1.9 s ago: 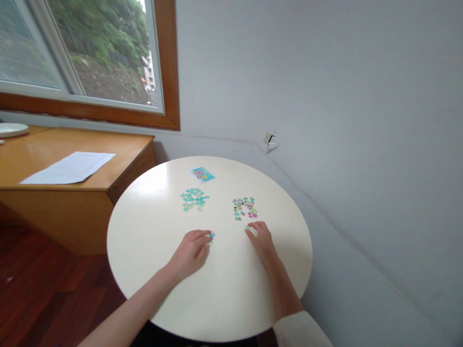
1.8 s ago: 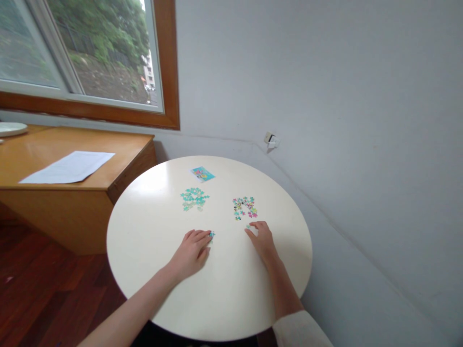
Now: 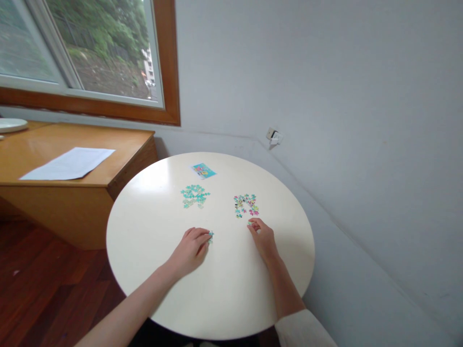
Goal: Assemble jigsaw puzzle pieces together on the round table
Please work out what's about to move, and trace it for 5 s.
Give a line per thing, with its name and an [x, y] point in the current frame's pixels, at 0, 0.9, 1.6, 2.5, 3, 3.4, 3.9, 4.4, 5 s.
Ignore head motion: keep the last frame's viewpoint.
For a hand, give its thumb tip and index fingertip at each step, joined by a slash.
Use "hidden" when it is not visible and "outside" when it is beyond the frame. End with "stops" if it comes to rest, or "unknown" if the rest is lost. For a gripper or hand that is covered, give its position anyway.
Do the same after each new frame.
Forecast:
small green jigsaw piece: [250, 224] [250, 224] [250, 224] [251, 225] [251, 224] [250, 225] [246, 221] [230, 210] [226, 211]
left hand: [206, 242]/[215, 239] [204, 241]/[212, 239] [201, 241]/[209, 237] [207, 247]/[217, 242] [203, 241]/[211, 236] [206, 247]/[214, 240] [207, 240]/[214, 235] [215, 208]/[212, 214] [216, 212]/[216, 214]
right hand: [250, 225]/[248, 222] [252, 224]/[248, 221] [252, 225]/[249, 222] [251, 224]/[249, 221] [251, 224]/[249, 221] [251, 224]/[249, 222] [248, 220]/[245, 219] [231, 210]/[228, 208] [226, 209]/[226, 208]

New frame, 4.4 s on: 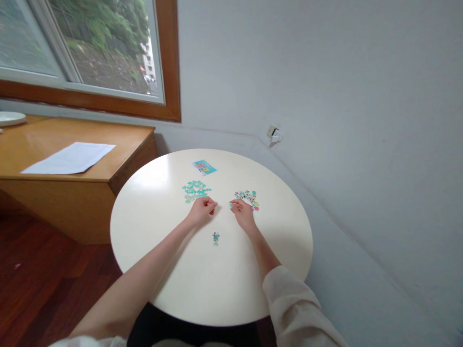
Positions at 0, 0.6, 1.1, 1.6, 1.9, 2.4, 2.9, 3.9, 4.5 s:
small green jigsaw piece: [231, 205] [228, 206] [223, 208] stops
left hand: [217, 203]/[214, 209] [218, 208]/[217, 209] [220, 212]/[221, 212] stops
right hand: [232, 206]/[230, 204] [227, 205]/[227, 204] [224, 207]/[225, 208] [224, 208]/[223, 207] stops

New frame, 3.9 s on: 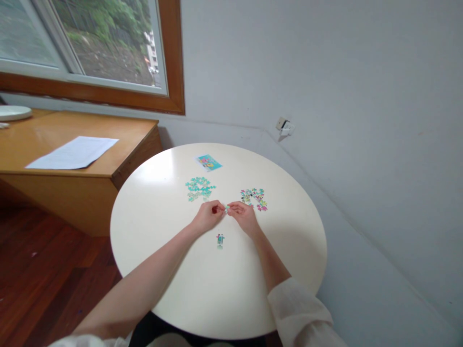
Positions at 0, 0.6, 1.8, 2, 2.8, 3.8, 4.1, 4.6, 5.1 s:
small section of joined teal jigsaw pieces: [221, 240] [221, 240] [221, 240] [222, 238] [221, 234] [219, 207] stops
left hand: [225, 212]/[224, 213] [225, 213]/[224, 214] [221, 237]/[217, 230] [219, 248]/[219, 236] [216, 233]/[219, 231] [220, 207]/[220, 210] [222, 206]/[221, 209] stops
right hand: [226, 210]/[228, 207] [226, 209]/[228, 208] [228, 212]/[225, 212] [228, 211]/[226, 212] [228, 210]/[226, 212] [221, 210]/[225, 216] [223, 211]/[223, 217] [224, 212]/[224, 217] [228, 206]/[229, 212]

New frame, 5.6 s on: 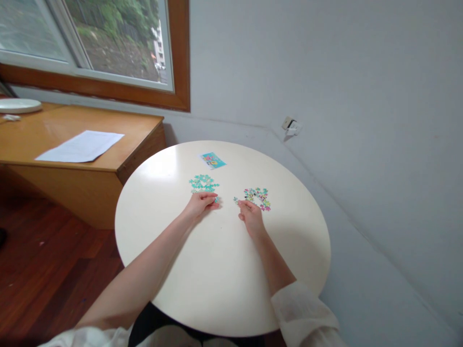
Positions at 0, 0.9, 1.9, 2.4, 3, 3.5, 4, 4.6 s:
small green jigsaw piece: [236, 200] [235, 201] [228, 204] [231, 203] [234, 203] [234, 215] [231, 214] [228, 216]
small section of joined teal jigsaw pieces: [218, 200] [219, 200] [220, 201] [225, 216] [223, 220] stops
left hand: [219, 199]/[217, 197] [221, 199]/[218, 196] [220, 200]/[219, 199] [223, 217]/[225, 218] [221, 220]/[224, 222] [221, 220]/[222, 222] [227, 212]/[226, 220] [224, 213]/[222, 220]
right hand: [238, 201]/[238, 206] [236, 201]/[237, 206] [230, 205]/[233, 212] [233, 204]/[234, 211] [236, 202]/[236, 210] [235, 215]/[239, 225] [234, 217]/[236, 227] [229, 222]/[229, 218]

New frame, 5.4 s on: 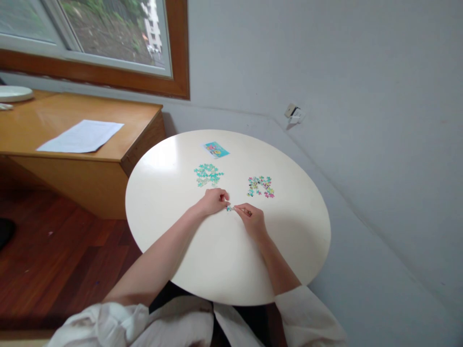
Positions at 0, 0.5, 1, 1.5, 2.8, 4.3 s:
small green jigsaw piece: [231, 205] [229, 207] [229, 207] [229, 210] hidden [246, 206]
right hand: [235, 208]/[234, 211] [233, 209]/[231, 212] [233, 210]/[230, 214] [231, 215]/[230, 220] [253, 199]/[250, 194] [247, 201]/[246, 201]

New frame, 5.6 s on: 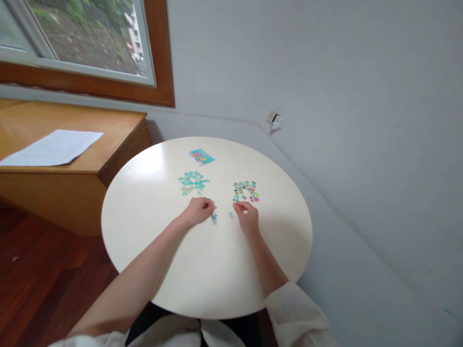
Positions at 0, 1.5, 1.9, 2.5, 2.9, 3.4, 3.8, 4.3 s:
right hand: [235, 205]/[233, 205] [242, 181]/[242, 181] [245, 184]/[239, 182] [239, 185]/[239, 184] [239, 186]/[239, 186] [239, 186]/[240, 185] [238, 186]/[239, 183] [239, 183]/[238, 181]

